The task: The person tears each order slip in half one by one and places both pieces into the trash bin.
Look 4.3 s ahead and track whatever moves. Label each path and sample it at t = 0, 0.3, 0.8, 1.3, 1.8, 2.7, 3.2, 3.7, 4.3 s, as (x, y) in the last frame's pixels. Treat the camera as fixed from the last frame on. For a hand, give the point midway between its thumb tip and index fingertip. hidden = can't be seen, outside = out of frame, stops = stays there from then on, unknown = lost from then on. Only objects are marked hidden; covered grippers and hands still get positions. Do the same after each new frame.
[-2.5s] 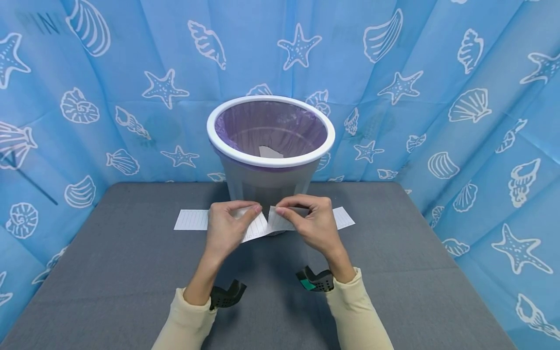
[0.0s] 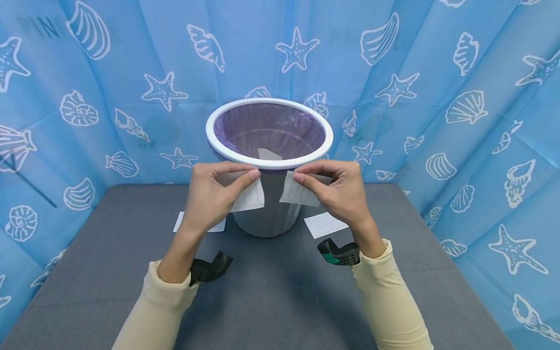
white paper order slip: (253, 196) (254, 178) (257, 133) (253, 99) (257, 97) hidden hidden hidden hidden
left hand: (264, 173) (267, 154) (271, 106) (268, 72) (271, 76) (266, 83) (263, 100) (262, 131) (261, 187)
right hand: (303, 177) (307, 152) (301, 113) (294, 84) (291, 81) (292, 90) (299, 111) (303, 139) (303, 188)

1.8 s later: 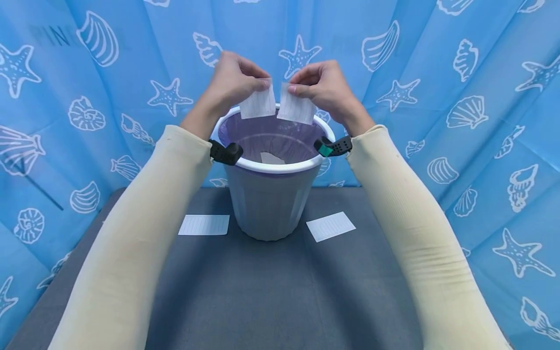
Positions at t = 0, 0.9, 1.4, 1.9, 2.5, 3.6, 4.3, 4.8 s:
left hand: (274, 82) (270, 89) (267, 105) (266, 135) (265, 190) (250, 216) (207, 215) (201, 220)
right hand: (294, 87) (295, 96) (302, 116) (306, 144) (306, 191) (285, 222) (263, 238) (243, 254)

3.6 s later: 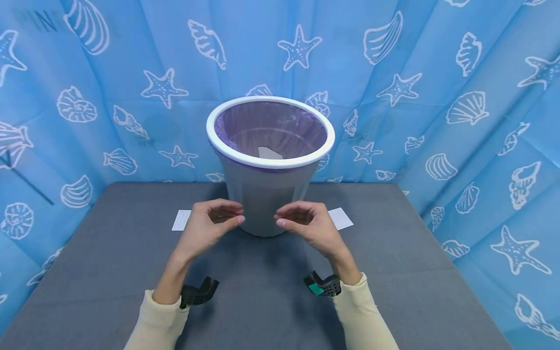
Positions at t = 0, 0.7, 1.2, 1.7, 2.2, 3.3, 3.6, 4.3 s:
white paper order slip: (184, 221) (184, 221) (184, 221) (205, 230) (202, 235) (210, 239) (239, 224) (278, 215)
left hand: (248, 213) (203, 211) (197, 216) (197, 225) (197, 233) (209, 230) (223, 218) (268, 209)
right hand: (284, 220) (261, 236) (239, 251) (224, 251) (217, 234) (221, 229) (238, 220) (284, 208)

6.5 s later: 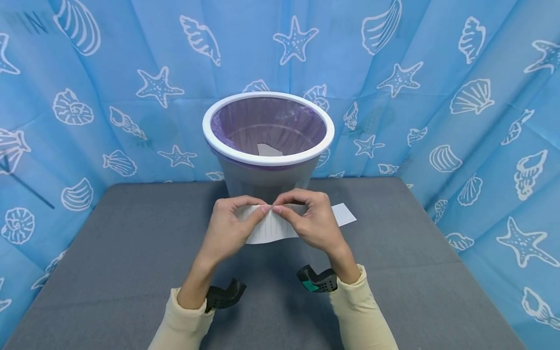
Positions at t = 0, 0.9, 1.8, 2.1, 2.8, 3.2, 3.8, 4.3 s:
white paper order slip: (270, 226) (265, 222) (260, 223) (258, 222) (249, 222) (253, 226) (248, 176) (252, 103)
left hand: (274, 209) (269, 205) (263, 201) (262, 200) (258, 200) (265, 206) (262, 150) (271, 73)

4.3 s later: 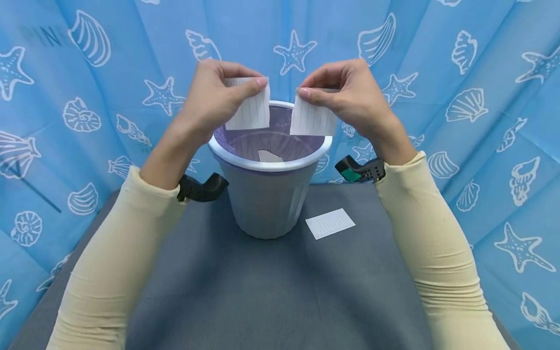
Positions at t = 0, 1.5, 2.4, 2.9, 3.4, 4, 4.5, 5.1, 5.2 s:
left hand: (271, 83) (269, 90) (250, 134) (243, 184) (245, 207) (253, 212) (268, 222) (284, 236) (288, 238)
right hand: (306, 94) (296, 95) (319, 135) (324, 177) (319, 204) (324, 203) (338, 206) (341, 213) (339, 215)

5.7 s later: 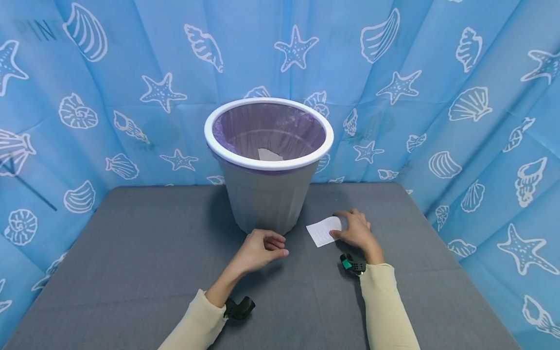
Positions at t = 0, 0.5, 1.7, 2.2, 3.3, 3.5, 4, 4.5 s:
white paper order slip: (327, 230) (323, 242) (282, 244) (275, 233) (270, 239) (269, 240) (264, 242) (263, 241)
left hand: (292, 247) (290, 249) (285, 234) (278, 224) (274, 224) stops
right hand: (338, 223) (329, 236) (291, 234) (283, 224) (278, 225) stops

